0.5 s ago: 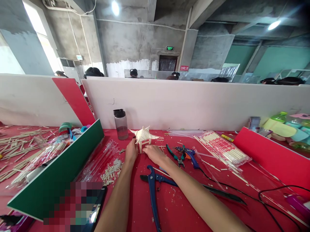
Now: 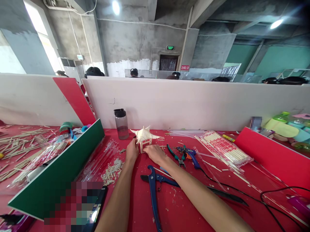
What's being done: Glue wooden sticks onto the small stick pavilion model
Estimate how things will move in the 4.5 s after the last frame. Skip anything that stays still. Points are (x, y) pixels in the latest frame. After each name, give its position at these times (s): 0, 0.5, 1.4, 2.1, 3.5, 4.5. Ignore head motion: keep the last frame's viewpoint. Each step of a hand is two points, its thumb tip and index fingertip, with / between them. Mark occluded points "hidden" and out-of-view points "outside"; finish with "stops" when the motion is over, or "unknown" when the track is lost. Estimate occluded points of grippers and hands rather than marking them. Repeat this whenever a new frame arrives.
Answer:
short wooden stick: hidden hidden (159, 140) hidden (146, 151) (146, 150)
left hand: (137, 144)/(139, 141) (137, 143)/(139, 141) (136, 144)/(139, 141) (137, 144)/(139, 141) (135, 145)/(137, 141) (141, 153)/(144, 145)
right hand: (148, 151)/(145, 153) (155, 149)/(154, 150) (159, 140)/(159, 137) (150, 150)/(147, 151) (155, 147)/(154, 147) (154, 147)/(148, 146)

